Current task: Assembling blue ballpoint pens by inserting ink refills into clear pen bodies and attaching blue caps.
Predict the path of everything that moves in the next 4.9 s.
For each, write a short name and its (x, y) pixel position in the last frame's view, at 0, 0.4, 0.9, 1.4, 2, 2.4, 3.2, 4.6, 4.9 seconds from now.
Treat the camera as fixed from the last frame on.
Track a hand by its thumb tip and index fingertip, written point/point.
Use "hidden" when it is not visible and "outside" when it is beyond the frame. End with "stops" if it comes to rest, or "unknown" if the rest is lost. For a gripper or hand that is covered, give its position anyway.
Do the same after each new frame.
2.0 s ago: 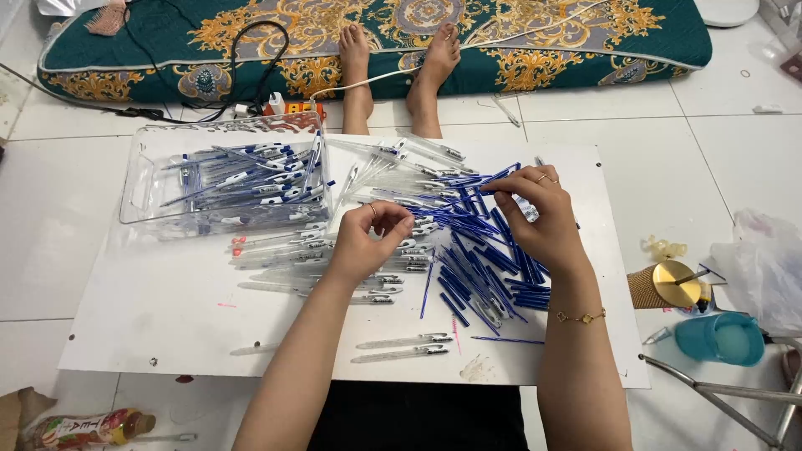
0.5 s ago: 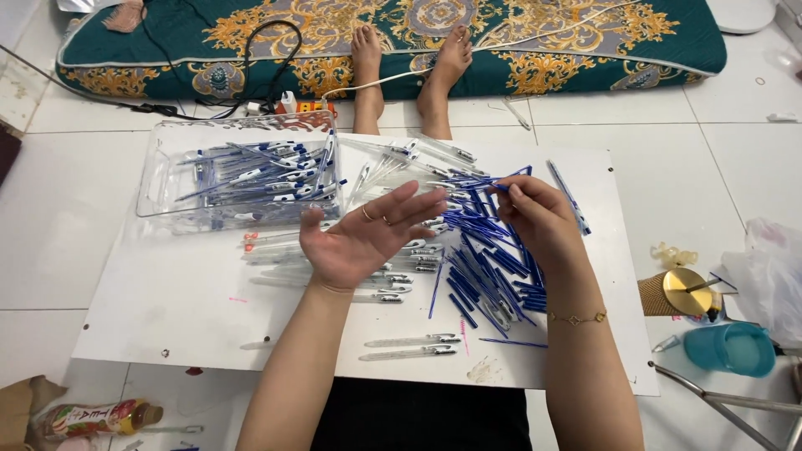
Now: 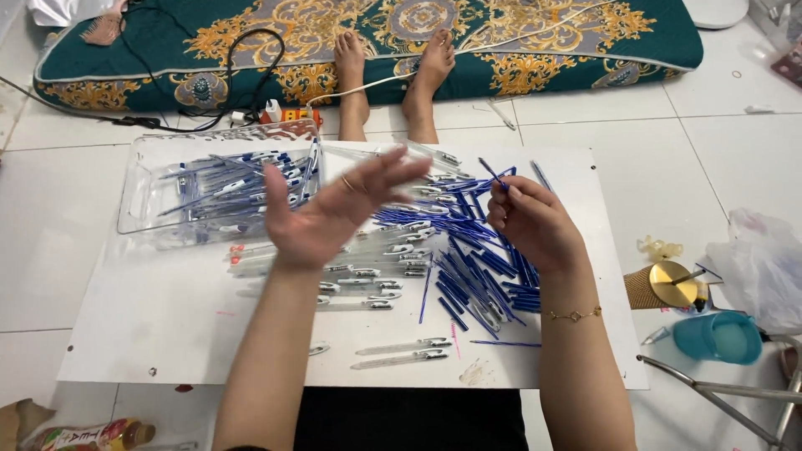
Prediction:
blue ink refill: (494, 175) (480, 179) (468, 187) (448, 203) (421, 236) (420, 245) (406, 255) hidden hidden
blue pen cap: (503, 185) (496, 186) (489, 190) (472, 203) (449, 227) (445, 235) (435, 246) (443, 262) (435, 253)
clear pen body: hidden hidden hidden (319, 250) (370, 262) (372, 263) (374, 270) (414, 279) (407, 273)
left hand: (267, 167)/(407, 147) (359, 265)/(364, 235) (335, 277)/(340, 248) (317, 262)/(329, 255) (340, 264)/(361, 267) (342, 267)/(361, 271) (347, 273)/(364, 277) (404, 264)/(422, 279) (400, 262)/(422, 271)
right hand: (515, 190)/(496, 180) (511, 192)/(495, 183) (504, 192)/(485, 184) (485, 209)/(471, 202) (458, 229)/(447, 226) (453, 233)/(442, 229) (452, 242)/(440, 238) (463, 299)/(403, 231) (475, 258)/(429, 196)

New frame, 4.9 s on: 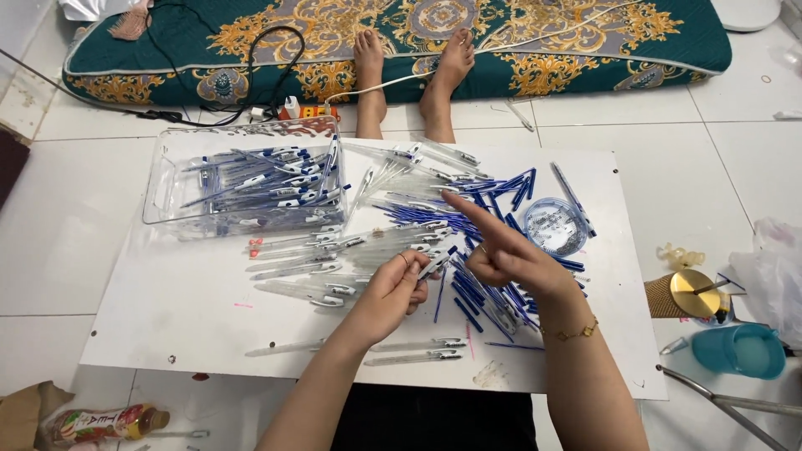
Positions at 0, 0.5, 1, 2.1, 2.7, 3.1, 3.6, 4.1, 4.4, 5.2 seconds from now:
clear pen body: (318, 341) (318, 341) (318, 341) (318, 341) (307, 318) (335, 242) (383, 217) stops
blue ink refill: hidden hidden hidden hidden hidden hidden (476, 219) (435, 238) (422, 245) (405, 239)
left hand: (417, 259)/(439, 269) (416, 261)/(437, 267) (417, 259)/(434, 272) (294, 317)/(297, 291) (302, 323)/(305, 312) (352, 269)/(361, 259) (356, 261)/(360, 251) (406, 253)/(408, 241) (444, 262)/(442, 248) (422, 259)/(421, 255)
right hand: (495, 257)/(449, 193) (446, 250)/(446, 251) (446, 254)/(460, 273) (491, 196)/(494, 221) (497, 220)/(496, 218) (498, 228)/(493, 221) (496, 222)/(494, 217) (456, 244)/(455, 241) (447, 257)/(447, 257) (434, 259)/(429, 257)

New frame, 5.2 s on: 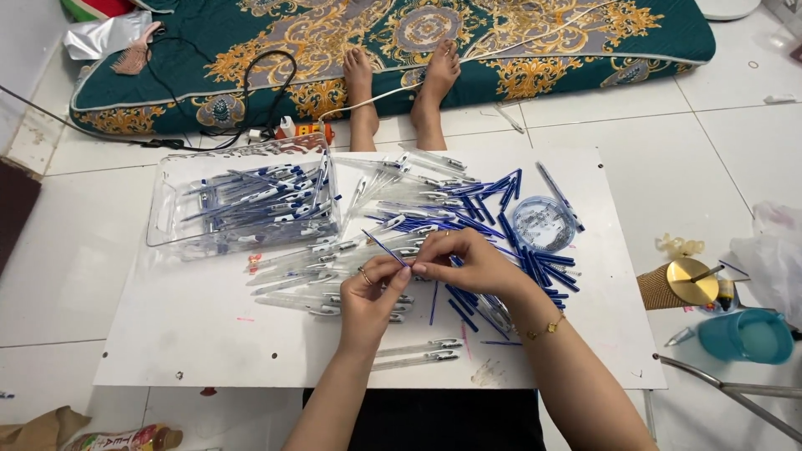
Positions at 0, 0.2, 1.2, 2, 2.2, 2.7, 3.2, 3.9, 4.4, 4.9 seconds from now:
blue ink refill: (392, 254) (398, 260) (394, 266) (394, 268) (393, 267) (395, 271) (405, 276) (428, 297) (428, 295) (422, 285)
left hand: (410, 272)/(409, 268) (414, 278)/(408, 276) (408, 281)/(401, 289) (406, 283)/(402, 289) (407, 284)/(403, 288) (404, 285)/(397, 296) (411, 292)/(402, 302) (429, 306)/(422, 325) (429, 304)/(422, 322) (426, 297)/(426, 300)
right hand: (420, 271)/(416, 270) (510, 217)/(519, 205) (551, 227)/(550, 220) (555, 209)/(555, 217) (553, 206)/(554, 219) (531, 217)/(526, 210) (530, 220)/(530, 214) (457, 250)/(451, 256) (442, 265)/(439, 271) (471, 207)/(468, 192)

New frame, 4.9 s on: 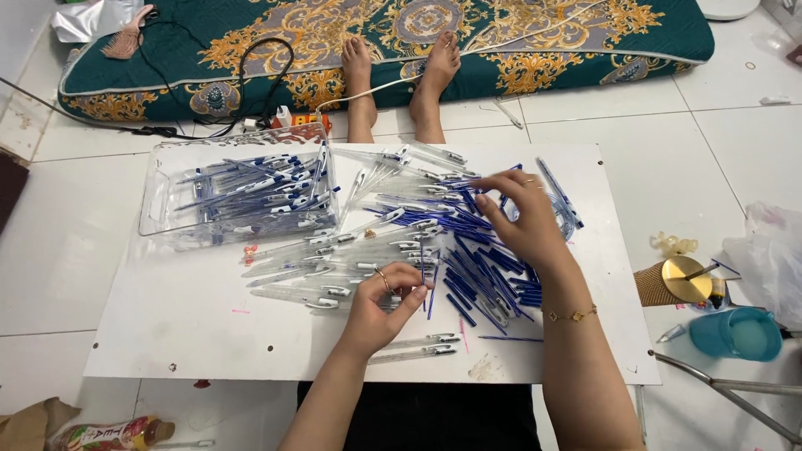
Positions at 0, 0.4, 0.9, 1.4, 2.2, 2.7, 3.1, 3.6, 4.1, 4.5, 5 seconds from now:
blue ink refill: (422, 278) (419, 269) (414, 267) (415, 267) (365, 247) (369, 255) (368, 257) (378, 254) (388, 248) (407, 235) (409, 239)
blue pen cap: hidden hidden hidden hidden (424, 266) (417, 282) (415, 277) (413, 273) (421, 265) (440, 250) (443, 251)
left hand: (427, 290)/(426, 293) (426, 288)/(423, 291) (425, 286)/(420, 289) (425, 287)/(418, 290) (382, 263)/(387, 261) (384, 266)/(386, 264) (387, 266)/(389, 264) (399, 265)/(399, 268) (401, 286)/(393, 262) (275, 286)/(285, 275) (307, 273)/(318, 269)
right hand: (473, 201)/(470, 185) (481, 222)/(480, 216) (505, 204)/(501, 193) (496, 212)/(496, 204) (433, 281)/(429, 280) (427, 293)/(427, 291) (425, 288)/(426, 287) (426, 287)/(428, 283) (430, 275)/(428, 275) (452, 257)/(446, 258) (455, 258)/(447, 256)

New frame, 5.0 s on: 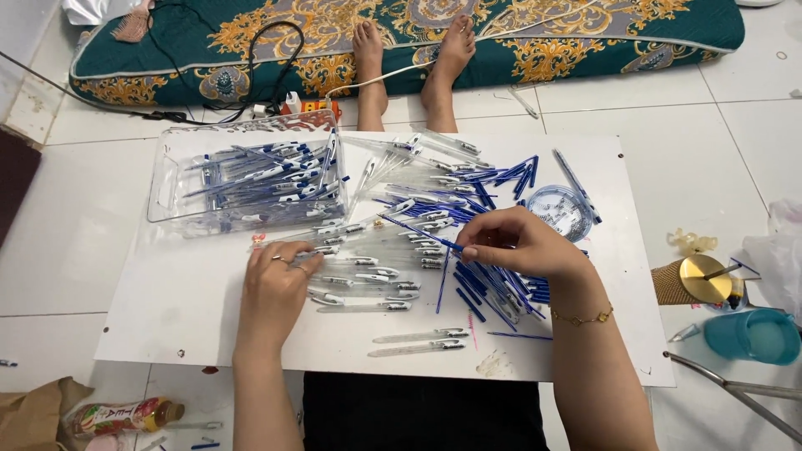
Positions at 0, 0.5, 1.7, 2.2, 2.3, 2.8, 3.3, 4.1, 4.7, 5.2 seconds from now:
blue ink refill: (417, 232) (411, 250) (410, 265) (409, 265) (409, 265) (408, 266) (398, 277) (400, 282) hidden hidden
blue pen cap: (452, 246) (441, 256) (441, 261) (441, 260) (440, 260) (440, 261) (436, 270) (441, 268) (321, 197) (235, 147)
clear pen body: (301, 256) (279, 270) (323, 277) (327, 275) (329, 275) (341, 274) (386, 277) (393, 282) (241, 184) (219, 180)
left hand: (312, 265)/(323, 261) (258, 280)/(250, 281) (295, 287)/(286, 281) (294, 288)/(285, 281) (297, 288)/(289, 281) (305, 293)/(303, 284) (364, 291)/(363, 283) (378, 293)/(376, 290) (232, 207)/(219, 207) (301, 264)/(311, 256)
right hand: (465, 253)/(456, 250) (462, 259)/(454, 259) (462, 264)/(453, 260) (461, 263)/(453, 260) (461, 264)/(453, 260) (459, 264)/(452, 261) (448, 278)/(442, 272) (446, 269)/(431, 247) (463, 205)/(462, 196) (482, 204)/(477, 178)

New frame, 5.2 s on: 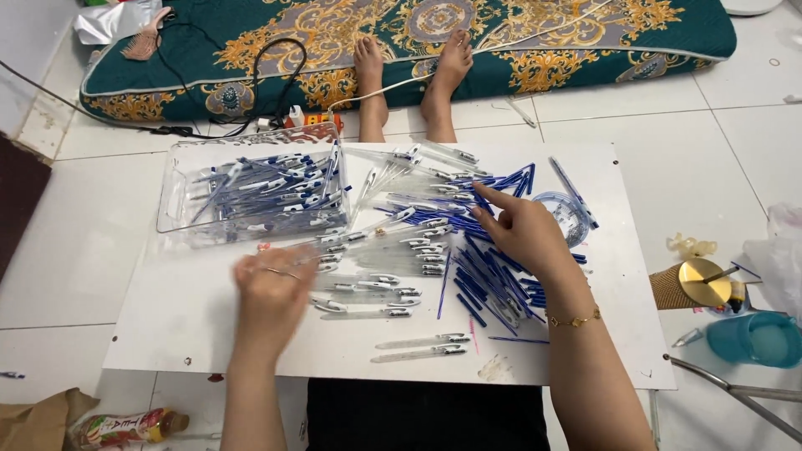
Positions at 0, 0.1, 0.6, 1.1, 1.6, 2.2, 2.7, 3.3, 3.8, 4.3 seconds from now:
blue ink refill: (444, 284) (444, 284) (444, 284) (444, 284) (434, 288) (412, 284) (397, 256) (408, 256) (416, 251) (416, 251)
clear pen body: hidden hidden hidden (337, 290) (362, 302) (386, 324) (361, 296) (371, 308) stops
left hand: (307, 276)/(316, 267) (335, 293)/(345, 284) (334, 294)/(338, 280) (340, 304)/(334, 285) (384, 319)/(371, 293) (403, 310)/(402, 298) (377, 277)/(376, 268) (380, 278)/(381, 270) stops
right hand: (483, 215)/(478, 190) (489, 221)/(480, 197) (457, 276)/(427, 241) (469, 272)/(469, 278) (469, 271)/(472, 276) (479, 263)/(459, 225) (551, 230)/(549, 223) (547, 219)/(540, 207) (552, 218)/(544, 206) (557, 214)/(563, 218)

